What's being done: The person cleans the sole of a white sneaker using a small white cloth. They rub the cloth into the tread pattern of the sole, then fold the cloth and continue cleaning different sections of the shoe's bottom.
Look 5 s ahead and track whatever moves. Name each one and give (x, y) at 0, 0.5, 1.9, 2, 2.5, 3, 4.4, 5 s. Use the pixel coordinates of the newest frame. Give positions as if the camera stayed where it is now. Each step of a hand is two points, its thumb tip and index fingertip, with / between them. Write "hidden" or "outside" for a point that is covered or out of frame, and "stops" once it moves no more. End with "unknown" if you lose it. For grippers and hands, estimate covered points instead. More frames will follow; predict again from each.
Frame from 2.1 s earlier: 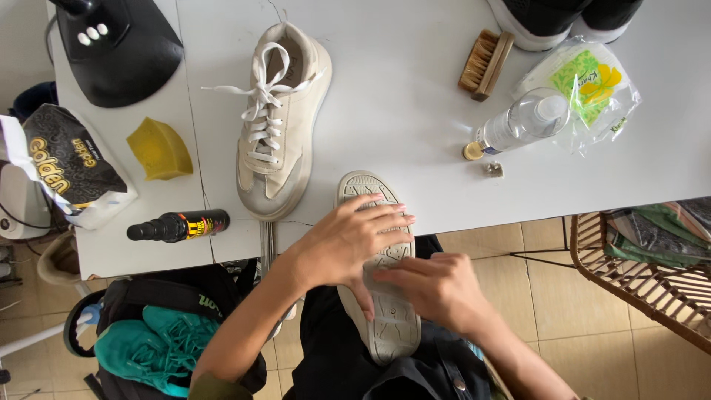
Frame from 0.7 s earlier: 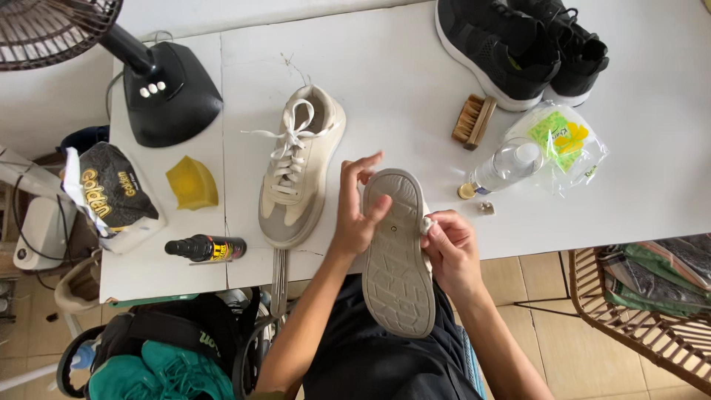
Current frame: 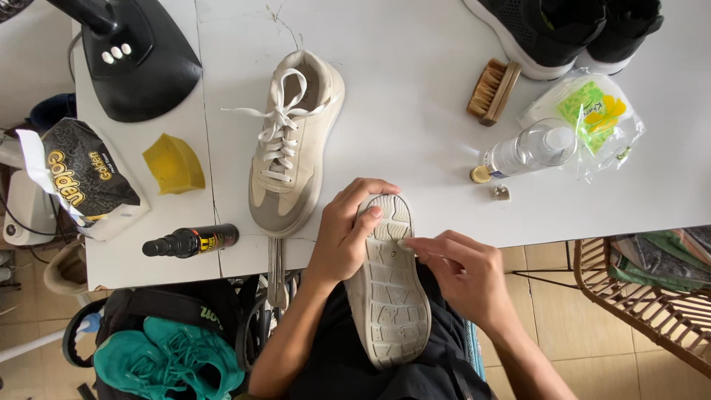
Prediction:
white sneaker: (389, 280) (401, 272) (411, 274) (410, 275) (415, 272) stops
small white cloth: (404, 244) (406, 246) (425, 253) (424, 256) (423, 252) (421, 246) (424, 256) (419, 248)
left hand: (378, 207)/(399, 192) (390, 199)/(407, 190) (411, 206)/(423, 203) (413, 208)/(426, 205) (409, 206)/(420, 203) (413, 204)/(418, 200) (406, 204)/(419, 199) (407, 205)/(419, 198)
right hand: (418, 250)/(407, 241) (439, 247)/(414, 244) (432, 255)/(426, 257) (436, 256)/(430, 253) (436, 254)/(427, 249) (451, 258)/(428, 244) (435, 258)/(427, 276) (446, 259)/(434, 255)

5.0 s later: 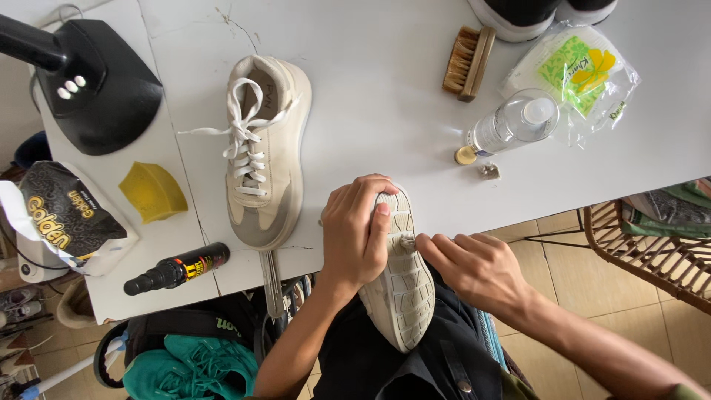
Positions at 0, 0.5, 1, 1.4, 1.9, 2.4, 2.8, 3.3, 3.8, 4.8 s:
small white cloth: (408, 242) (416, 251) (410, 255) (418, 253) (416, 253) (405, 252) (416, 246) (404, 248) (432, 233) (443, 246)
left hand: (383, 205)/(397, 194) (398, 208)/(408, 203) (382, 207)/(395, 199) (381, 207)/(396, 200) (384, 206)/(398, 200) (384, 207)/(398, 203) (389, 205)/(401, 199) (380, 215)/(396, 206) (389, 212)/(401, 200) (375, 265)/(327, 233)
right hand: (435, 251)/(424, 247) (428, 246)/(445, 262) (413, 258)/(415, 277) (431, 257)/(424, 268) (429, 258)/(423, 260) (456, 258)/(436, 264) (463, 265)/(429, 252) (435, 250)/(421, 247) (443, 233)/(439, 240) (450, 250)/(431, 257)

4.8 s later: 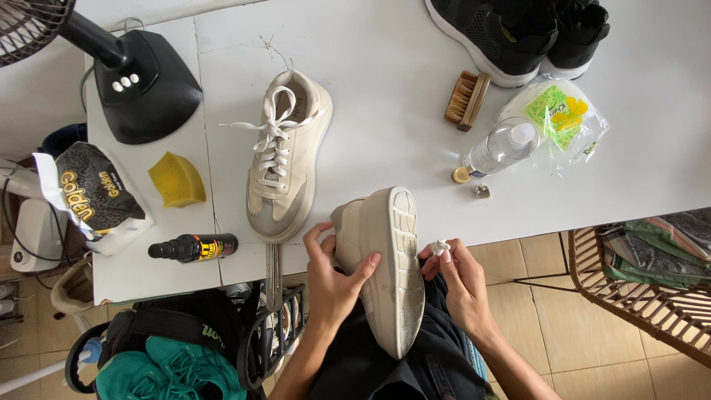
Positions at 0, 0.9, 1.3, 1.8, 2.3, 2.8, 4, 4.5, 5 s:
white sneaker: (383, 270) (407, 227) (413, 213) (406, 175) stops
small white cloth: (439, 248) (480, 287) (398, 303) (384, 272) (355, 286) (356, 273) (342, 258) (322, 249) (329, 209)
thin metal stick: hidden hidden hidden hidden hidden hidden (370, 247) (345, 196) (345, 196)
left hand: (378, 257)/(335, 227) (438, 178)/(438, 174) (403, 250)/(405, 227) (381, 277)/(382, 273) (358, 302)/(367, 271) (354, 276)/(343, 270) (341, 261)/(349, 256) (327, 251)/(329, 250) (306, 230)/(234, 209)
right hand: (445, 251)/(427, 258) (485, 292)/(466, 299) (407, 308)/(397, 301) (391, 275)/(391, 289) (369, 280)/(368, 282) (357, 280)/(359, 281) (369, 260)/(357, 246) (332, 271)/(319, 251) (333, 203)/(329, 208)

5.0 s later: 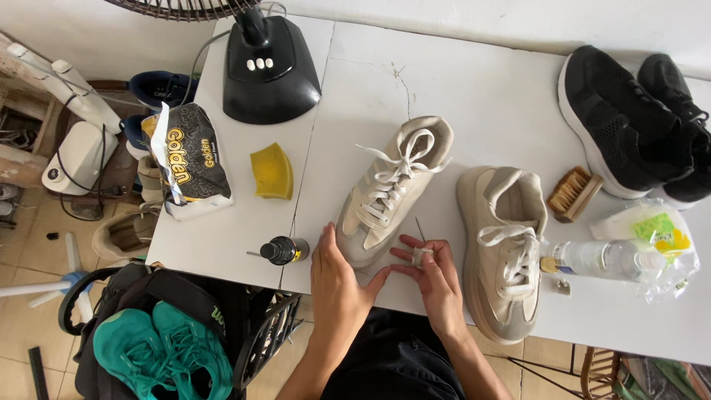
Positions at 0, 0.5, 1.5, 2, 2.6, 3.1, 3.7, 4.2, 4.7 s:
white sneaker: (391, 193) (418, 195) (377, 339) (436, 360) (414, 373) (421, 365) (422, 362) (427, 364) (425, 372)
small white cloth: (420, 257) (458, 261) (495, 353) outside (459, 345) (454, 350) (432, 380) (425, 367) (440, 296)
left hand: (389, 268)/(331, 225) (387, 281)/(398, 265) (307, 395)/(303, 372) (454, 307)/(477, 306) (410, 282)/(443, 292) (423, 280)/(453, 288) (422, 274)/(445, 288) (428, 278)/(453, 289) (428, 284)/(459, 298)
right hand: (428, 253)/(419, 255) (468, 262)/(461, 258) (500, 353)/(497, 346) outside (463, 352)/(457, 350) (459, 351)/(455, 355) (439, 383)/(429, 382) (444, 360)/(425, 371) (444, 300)/(443, 294)

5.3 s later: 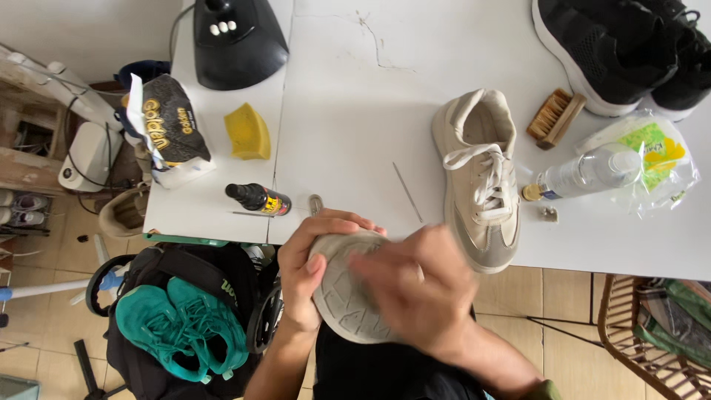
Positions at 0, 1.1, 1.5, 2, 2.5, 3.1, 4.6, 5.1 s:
white sneaker: (361, 289) (346, 225) (348, 218) (352, 213) (357, 221) (375, 211) (395, 197) (373, 213)
small white cloth: hidden (385, 228) (400, 230) (398, 229) (416, 231) (410, 285) (420, 305) (390, 319)
left hand: (322, 255)/(355, 231) (266, 198)/(291, 168) (270, 185)/(293, 160) (383, 286)/(394, 191) (393, 276)/(395, 211) (391, 253)/(405, 205) (371, 220)/(377, 204) (392, 285)/(354, 239)
right hand: (371, 258)/(355, 264) (393, 230)/(381, 236) (405, 234)/(402, 235) (402, 231)/(397, 229) (425, 232)/(418, 231) (414, 288)/(410, 288) (424, 311)/(422, 308) (399, 326)/(394, 323)

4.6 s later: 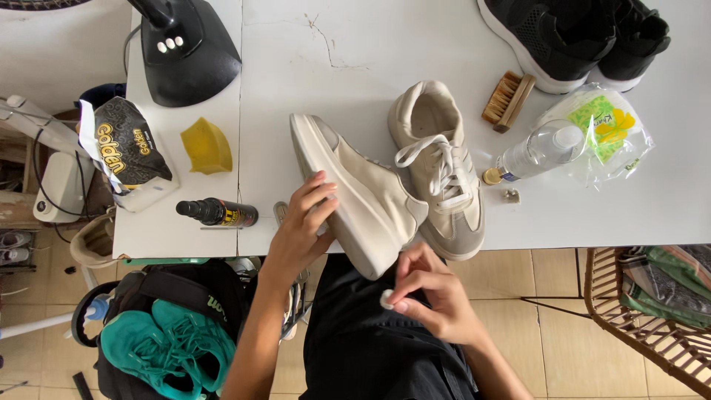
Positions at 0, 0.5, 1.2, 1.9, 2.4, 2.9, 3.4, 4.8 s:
white sneaker: (438, 169) (438, 169) (438, 169) (433, 171) (404, 328) (414, 324) (422, 310) (382, 245)
white sneaker: (358, 194) (330, 213) (319, 188) stops
small white cloth: (388, 299) (359, 316) (403, 303) (492, 257) (464, 315) (449, 306) (462, 294) (421, 250)
left hand: (338, 220)/(338, 203) (362, 282)/(318, 241) (382, 265)/(298, 241) (453, 248)/(449, 215) (403, 243)/(423, 237) (376, 249)/(421, 224) (381, 246)/(429, 218) (293, 232)/(320, 208)
right hand: (392, 304)/(390, 302) (368, 323)/(364, 321) (408, 308)/(406, 308) (506, 262)/(498, 260) (470, 317)/(472, 315) (452, 311)/(454, 307) (470, 291)/(464, 297) (424, 252)/(427, 249)

